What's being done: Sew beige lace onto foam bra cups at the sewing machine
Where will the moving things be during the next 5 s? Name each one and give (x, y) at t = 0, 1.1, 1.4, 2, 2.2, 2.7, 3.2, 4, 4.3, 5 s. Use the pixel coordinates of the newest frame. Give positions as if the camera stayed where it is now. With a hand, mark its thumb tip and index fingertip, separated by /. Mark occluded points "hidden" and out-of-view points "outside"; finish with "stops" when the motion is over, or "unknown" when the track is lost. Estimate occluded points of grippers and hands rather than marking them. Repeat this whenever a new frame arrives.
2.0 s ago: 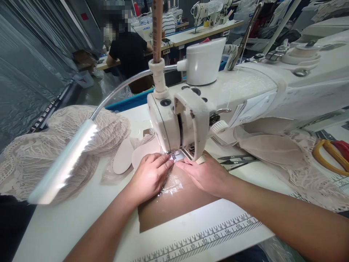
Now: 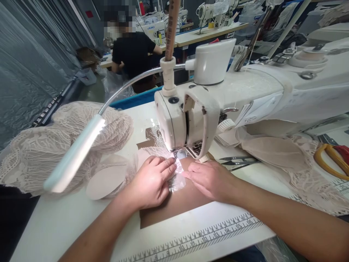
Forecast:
beige lace bra cup with foam pad: (156, 162) (144, 157) (164, 207) (173, 233) (175, 234) (172, 242) (171, 247) (176, 240) (176, 238) (184, 221)
small black thread snips: (239, 162) (239, 162) (236, 162) (230, 163) (226, 167) (183, 189) (179, 188) (186, 189) (186, 188) (198, 179)
left hand: (166, 182)/(180, 167) (159, 165)/(164, 154) (173, 238)/(189, 222) (168, 202)/(165, 195) (170, 199)/(165, 195) (169, 202)/(173, 199) (173, 204)/(176, 203) (158, 206)/(160, 179) (161, 206)/(161, 178) (170, 176)/(170, 160)
right hand: (193, 177)/(183, 175) (188, 171)/(177, 168) unknown

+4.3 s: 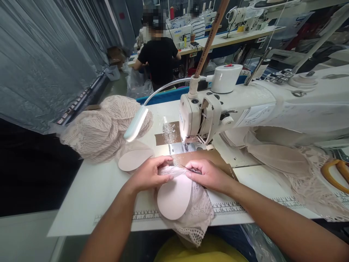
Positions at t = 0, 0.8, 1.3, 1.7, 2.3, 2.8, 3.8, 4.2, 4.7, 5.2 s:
beige lace bra cup with foam pad: (181, 201) (189, 192) (189, 187) (183, 179) (177, 169) (172, 168) (172, 163) (173, 163) (172, 160) (172, 157)
small black thread snips: (193, 170) (206, 165) (198, 166) (198, 164) (196, 161) stops
left hand: (172, 178)/(174, 161) (181, 160)/(182, 150) (182, 161)/(186, 159) (181, 167)/(186, 153) (175, 160)/(186, 149) (188, 168)/(189, 154) (186, 161)/(190, 153) (183, 161)/(191, 154) (182, 157)/(188, 151) (180, 154)/(185, 151)
right hand: (187, 173)/(187, 177) (199, 166)/(208, 172) (199, 168)/(190, 161) (195, 165)/(190, 158) (196, 162)/(190, 156) (198, 165)/(190, 160) (199, 159)/(190, 154) (196, 161)/(189, 156) (200, 162)/(189, 156) (201, 162)/(189, 155)

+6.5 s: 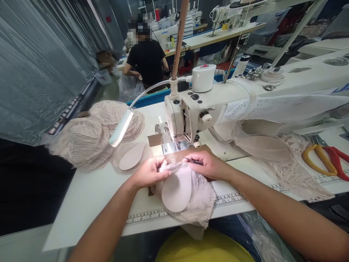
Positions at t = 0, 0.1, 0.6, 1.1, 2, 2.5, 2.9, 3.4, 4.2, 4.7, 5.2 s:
beige lace bra cup with foam pad: (183, 193) (183, 190) (181, 188) (178, 192) (179, 193) (179, 192) (179, 192) (179, 193) (179, 192) (175, 194) (174, 193)
small black thread snips: (195, 162) (196, 159) (194, 158) (177, 170) (176, 169) (173, 168) (173, 167) (172, 168) (186, 165) (184, 165) (176, 167)
left hand: (174, 172)/(163, 171) (169, 170)/(161, 167) (164, 169)/(162, 174) (165, 168)/(167, 172) (166, 166)/(165, 175) (166, 166)/(163, 176) (166, 166)/(164, 175) (167, 167)/(162, 176) (165, 173)/(166, 170) (170, 168)/(169, 173) (169, 167)/(169, 172)
right hand: (188, 165)/(183, 165) (188, 162)/(184, 165) (189, 160)/(182, 155) (177, 171)/(171, 162) (177, 170)/(170, 160) (179, 169)/(170, 163) (180, 168)/(172, 163) (179, 169)/(169, 164) (182, 166)/(177, 152) (178, 168)/(174, 155) (179, 169)/(174, 160)

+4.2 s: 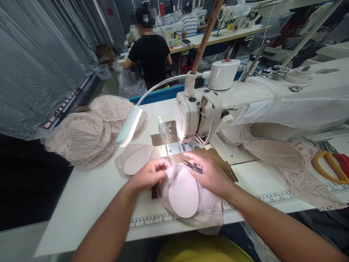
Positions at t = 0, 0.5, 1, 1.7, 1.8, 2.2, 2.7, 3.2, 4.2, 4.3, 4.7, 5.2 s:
beige lace bra cup with foam pad: (187, 196) (183, 199) (182, 197) (183, 197) (183, 197) (184, 198) (186, 198) (188, 203) (182, 201) (182, 200) (179, 201) (177, 202)
small black thread snips: (193, 167) (193, 168) (184, 169) (184, 169) (183, 169) (184, 169) (193, 169) (188, 171) (181, 194) (181, 194) (181, 188) (180, 168)
left hand: (172, 175)/(173, 172) (177, 171)/(175, 175) (176, 170)/(175, 174) (176, 170)/(175, 175) (177, 170)/(174, 177) (178, 172)/(174, 179) (178, 170)/(174, 179) (181, 175)/(177, 183) (166, 166)/(158, 164) (167, 166)/(160, 165) (168, 172)/(161, 179) (167, 168)/(165, 175)
right hand: (190, 168)/(183, 153) (186, 171)/(182, 156) (186, 172)/(181, 162) (185, 171)/(181, 161) (185, 172)/(180, 162) (184, 172)/(180, 162) (185, 172)/(182, 165) (191, 171)/(189, 171) (184, 193)/(186, 194) (181, 195)/(186, 194) (178, 192)/(176, 191) (177, 169)/(173, 168)

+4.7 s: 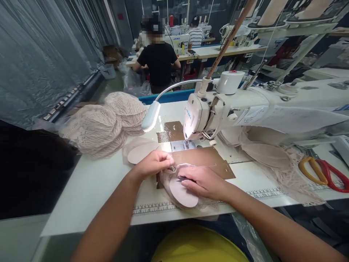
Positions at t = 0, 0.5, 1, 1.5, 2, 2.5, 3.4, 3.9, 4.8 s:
beige lace bra cup with foam pad: (184, 189) (183, 189) (181, 188) (185, 183) (179, 168) (179, 167) (176, 159) (173, 151) (191, 199)
small black thread snips: (185, 179) (186, 160) (195, 159) (203, 158) (196, 160) (195, 159) (194, 160) (194, 159) (200, 164)
left hand: (176, 162)/(169, 169) (176, 158)/(172, 165) (172, 152)/(173, 155) (172, 168)/(175, 162) (177, 144)/(180, 142) (188, 159)/(187, 148) (186, 156)/(189, 149) (182, 151)/(185, 144) (180, 175)/(181, 171)
right hand: (183, 182)/(181, 182) (184, 161)/(179, 161) (175, 162)/(172, 163) (195, 158)/(202, 165) (197, 160)/(189, 160) (197, 158)/(190, 155) (199, 160)/(192, 156) (197, 159)/(189, 155) (194, 167)/(184, 157)

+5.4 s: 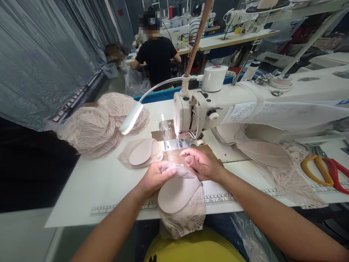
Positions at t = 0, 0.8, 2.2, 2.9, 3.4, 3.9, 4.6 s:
beige lace bra cup with foam pad: (182, 198) (181, 199) (200, 199) (200, 199) (200, 199) (199, 194) (199, 195)
beige lace bra cup with foam pad: (142, 152) (142, 152) (142, 153) (156, 172) (156, 182) (157, 193) (159, 196)
small black thread snips: (192, 162) (187, 168) (191, 160) (179, 154) (170, 162) hidden hidden
left hand: (178, 170)/(178, 172) (178, 171)/(180, 178) (169, 167)/(167, 167) (153, 154)/(152, 158) (162, 168)/(164, 154) (164, 164)/(165, 167) (167, 167)/(162, 173)
right hand: (184, 158)/(181, 159) (183, 173)/(178, 170) (182, 164)/(179, 157) (172, 159)/(171, 153) (162, 165)/(166, 170) (170, 158)/(164, 156) (167, 163)/(167, 163)

